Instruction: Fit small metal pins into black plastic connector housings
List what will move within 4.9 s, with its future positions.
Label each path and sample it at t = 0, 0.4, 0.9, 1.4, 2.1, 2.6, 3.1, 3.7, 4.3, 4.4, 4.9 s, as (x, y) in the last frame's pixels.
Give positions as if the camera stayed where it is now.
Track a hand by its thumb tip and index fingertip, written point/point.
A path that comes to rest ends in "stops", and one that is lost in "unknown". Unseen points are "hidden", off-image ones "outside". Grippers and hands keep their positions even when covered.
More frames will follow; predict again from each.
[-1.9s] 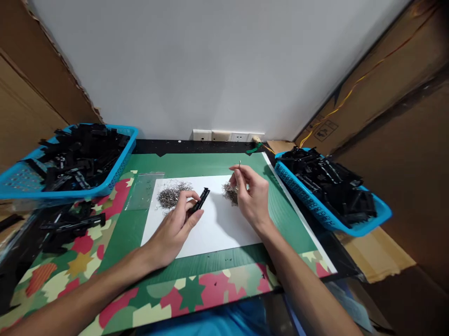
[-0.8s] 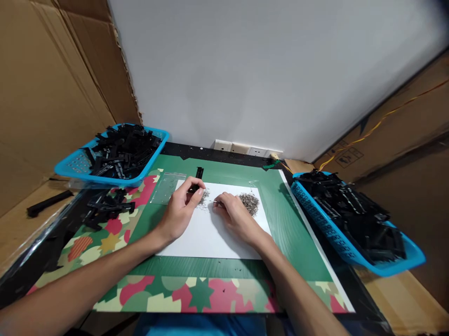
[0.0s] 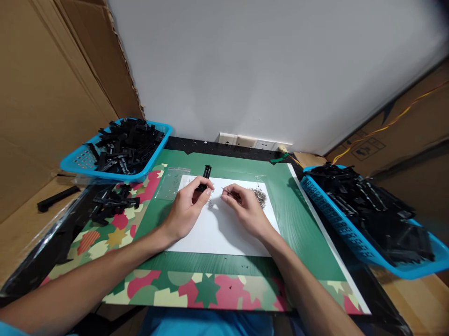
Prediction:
black plastic connector housing: (205, 178) (215, 191) (217, 189) (215, 189) (216, 194) (221, 195) (218, 193) (223, 194) (220, 189) (219, 190) (218, 192)
thin metal rod tool: (229, 192) (231, 197) (233, 204) (236, 210) (233, 209) (231, 204) (230, 204) hidden hidden hidden hidden
left hand: (213, 189)/(214, 191) (222, 195)/(221, 202) (217, 187)/(216, 196) (220, 194)/(215, 203) (223, 203)/(223, 208) (226, 200)/(222, 207) (226, 201)/(222, 206) (226, 201)/(222, 207) (220, 193)/(221, 201) (221, 192)/(220, 202) (222, 197)/(221, 205)
right hand: (223, 195)/(223, 200) (221, 193)/(222, 198) (226, 196)/(218, 194) (236, 218)/(237, 221) (234, 215)/(233, 220) (228, 206)/(227, 206) (229, 206)/(225, 206) (229, 207)/(228, 206) (234, 202)/(234, 205) (237, 202)/(234, 205) (227, 205)/(226, 207)

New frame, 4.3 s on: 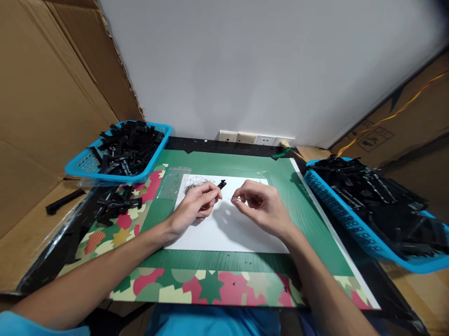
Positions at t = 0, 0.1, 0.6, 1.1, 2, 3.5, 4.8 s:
black plastic connector housing: (220, 187) (219, 187) (218, 190) (217, 189) (219, 192) (229, 199) (221, 200)
thin metal rod tool: hidden hidden hidden (231, 219) (234, 228) (241, 213) (241, 221)
left hand: (220, 190)/(221, 199) (220, 190)/(220, 200) (222, 195)/(221, 203) (218, 201)/(221, 175) (209, 208)/(215, 184) (219, 197)/(222, 197) (218, 205)/(226, 195)
right hand: (235, 199)/(234, 202) (237, 199)/(234, 202) (227, 203)/(226, 205) (224, 203)/(221, 206) (224, 207)/(220, 211) (229, 201)/(225, 204) (237, 202)/(226, 204)

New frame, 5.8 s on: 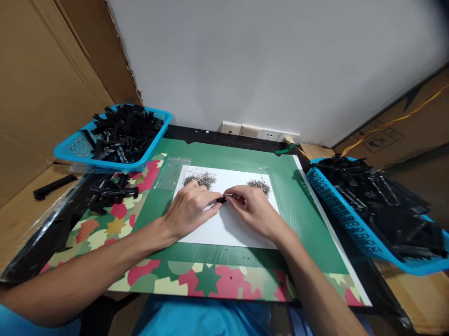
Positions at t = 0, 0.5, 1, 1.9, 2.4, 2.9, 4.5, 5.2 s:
black plastic connector housing: (222, 200) (221, 201) (224, 197) (226, 198) (225, 200) (224, 200) (354, 223) hidden
thin metal rod tool: hidden hidden hidden hidden (236, 184) (236, 184) (337, 212) hidden
left hand: (219, 201)/(222, 197) (220, 202)/(223, 199) (219, 202)/(222, 199) (219, 202)/(222, 199) (219, 203)/(221, 204) (219, 203)/(220, 205) (217, 226)/(242, 225) (216, 203)/(232, 202)
right hand: (230, 196)/(223, 199) (230, 204)/(226, 207) (227, 200)/(226, 206) (240, 189)/(230, 188) (228, 188)/(226, 195) (228, 189)/(225, 195) (340, 207)/(331, 209) unknown

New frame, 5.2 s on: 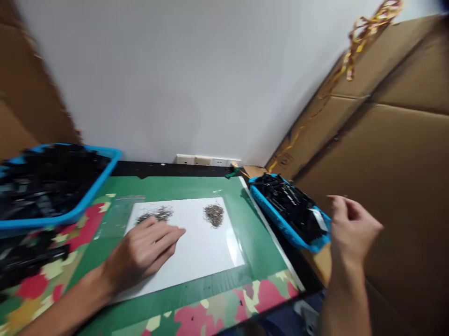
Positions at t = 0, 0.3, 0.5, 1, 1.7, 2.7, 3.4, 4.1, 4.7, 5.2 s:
black plastic connector housing: hidden hidden hidden hidden (152, 210) (167, 247) (165, 246) (165, 246) (167, 247) (168, 249)
thin metal rod tool: hidden hidden hidden (208, 203) (176, 224) hidden hidden (179, 242) (178, 247) (182, 245)
left hand: (171, 236)/(186, 231) (95, 172)/(103, 169) (88, 174)/(87, 172) (82, 161)/(67, 152) (153, 203)/(156, 202) (163, 224)/(166, 236) (161, 224)/(164, 233) (159, 220)/(165, 231) (165, 223)/(165, 230) (167, 225)/(166, 232)

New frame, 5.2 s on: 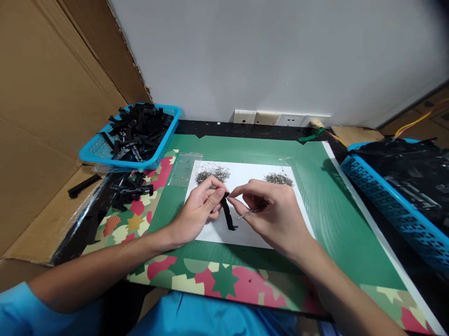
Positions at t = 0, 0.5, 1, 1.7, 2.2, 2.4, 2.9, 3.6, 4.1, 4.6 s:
black plastic connector housing: (227, 213) (225, 216) (227, 218) (228, 196) (236, 201) (237, 202) (241, 204) (239, 206) (236, 206) (234, 206)
thin metal rod tool: (244, 214) (251, 209) (251, 212) (241, 201) hidden hidden hidden (245, 182) (243, 184) (242, 188)
left hand: (226, 188)/(224, 194) (225, 189)/(223, 199) (226, 189)/(223, 199) (221, 185)/(223, 187) (228, 201)/(231, 195) (229, 204)/(233, 196) (231, 209)/(233, 200) (229, 212)/(235, 206) (230, 210)/(234, 207) (229, 210)/(232, 211)
right hand: (234, 197)/(232, 202) (234, 200)/(232, 205) (232, 199)/(232, 204) (229, 199)/(223, 191) (236, 205)/(228, 199) (239, 205)/(231, 202) (247, 189)/(235, 188) (236, 185)/(237, 196) (236, 189)/(236, 204) (234, 193)/(237, 209)

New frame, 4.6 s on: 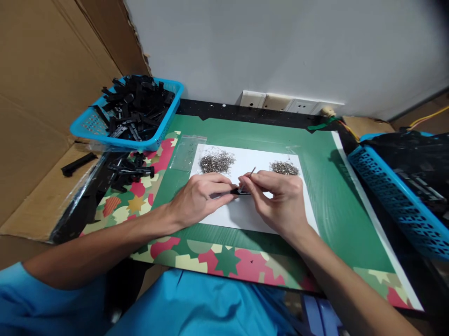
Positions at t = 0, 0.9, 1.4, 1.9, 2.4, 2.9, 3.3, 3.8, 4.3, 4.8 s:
black plastic connector housing: (240, 191) (221, 153) (214, 148) (218, 149) (220, 152) (223, 153) (223, 151) (233, 163) stops
thin metal rod tool: (250, 174) (243, 172) (233, 174) (242, 172) (238, 171) (241, 168) (278, 159) (273, 168) (280, 164) (277, 170)
left hand: (235, 195)/(237, 196) (215, 158)/(215, 154) (218, 164)/(221, 164) (220, 167)/(224, 169) (222, 171)/(226, 171) (228, 173)/(229, 172) (224, 167)/(229, 172) (231, 178)/(237, 182) (232, 180)/(238, 183) (233, 181)/(239, 184)
right hand: (242, 178)/(243, 194) (237, 177)/(235, 178) (234, 177)/(229, 182) (237, 177)/(234, 178) (236, 175)/(234, 181) (236, 171)/(234, 178) (269, 166)/(265, 167) (271, 174)/(272, 180) (276, 167)/(274, 174) (274, 174)/(274, 181)

